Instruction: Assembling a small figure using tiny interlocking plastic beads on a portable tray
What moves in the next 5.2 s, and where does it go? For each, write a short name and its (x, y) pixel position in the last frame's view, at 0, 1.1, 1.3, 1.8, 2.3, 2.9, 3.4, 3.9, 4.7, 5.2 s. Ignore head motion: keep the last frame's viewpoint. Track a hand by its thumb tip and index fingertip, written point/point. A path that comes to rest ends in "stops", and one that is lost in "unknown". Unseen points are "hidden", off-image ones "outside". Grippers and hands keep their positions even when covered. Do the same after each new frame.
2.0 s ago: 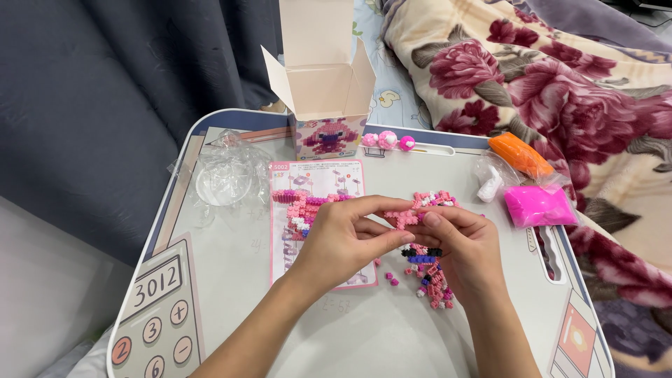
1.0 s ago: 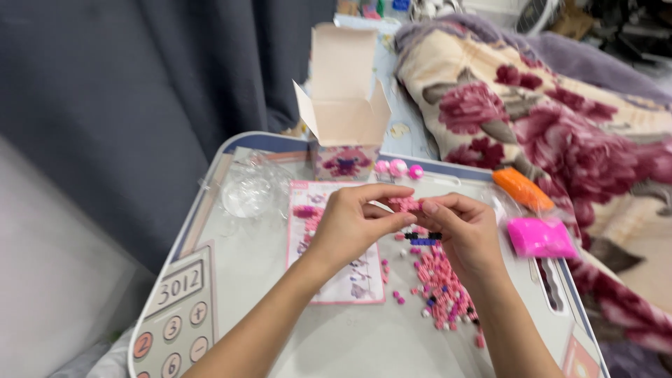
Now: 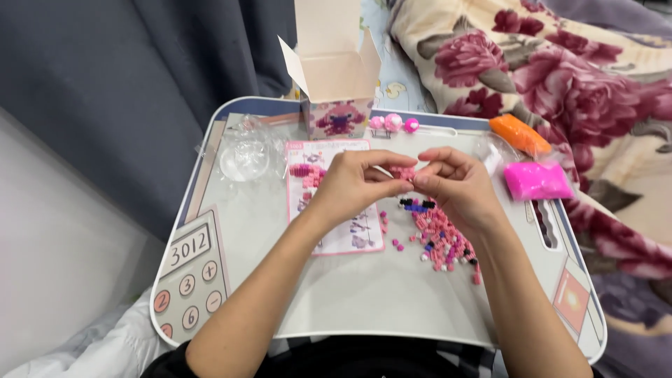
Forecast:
pink, black and blue bead assembly: (405, 175) (395, 134) (387, 130) (394, 139) (403, 141) (404, 141) (404, 141) (401, 144) (396, 143) (393, 136)
small pink bead: (383, 214) (379, 212) (388, 191) (412, 135) hidden hidden hidden hidden hidden hidden
left hand: (408, 189)/(413, 159) (398, 141)/(403, 120) (392, 137)/(394, 115) (396, 150)/(400, 121) (402, 154)/(404, 122) (403, 153)/(405, 121) (403, 152)/(404, 122) (404, 156)/(404, 125) (400, 152)/(402, 128) (398, 146)/(400, 122)
right hand: (415, 180)/(420, 155) (384, 217)/(387, 211) (402, 185)/(401, 175) (428, 141)/(422, 130) (425, 141)/(414, 132) (427, 141)/(418, 133) (425, 141)/(418, 134) (420, 143)/(419, 142) (415, 142)/(415, 139) (411, 140)/(412, 128)

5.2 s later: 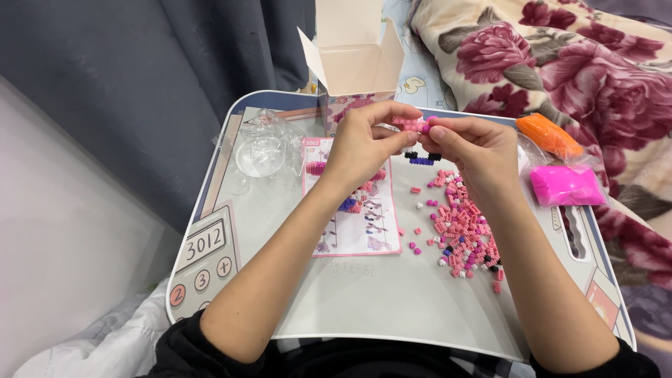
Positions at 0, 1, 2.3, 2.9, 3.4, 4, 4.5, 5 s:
pink, black and blue bead assembly: (413, 126) (404, 156) (408, 153) (406, 151) (405, 147) (409, 150) (413, 152) (396, 130)
left hand: (418, 137)/(421, 111) (409, 167)/(413, 150) (405, 157)/(411, 145) (408, 154)/(412, 140) (408, 152)/(412, 137) (414, 160)/(420, 142) (419, 163)/(425, 144) (402, 139)/(410, 121)
right hand: (432, 131)/(433, 118) (425, 151)/(423, 142) (429, 152)/(419, 154) (426, 150)/(420, 150) (425, 147)/(421, 148) (426, 160)/(429, 132) (430, 163)/(447, 145) (417, 229)/(416, 217)

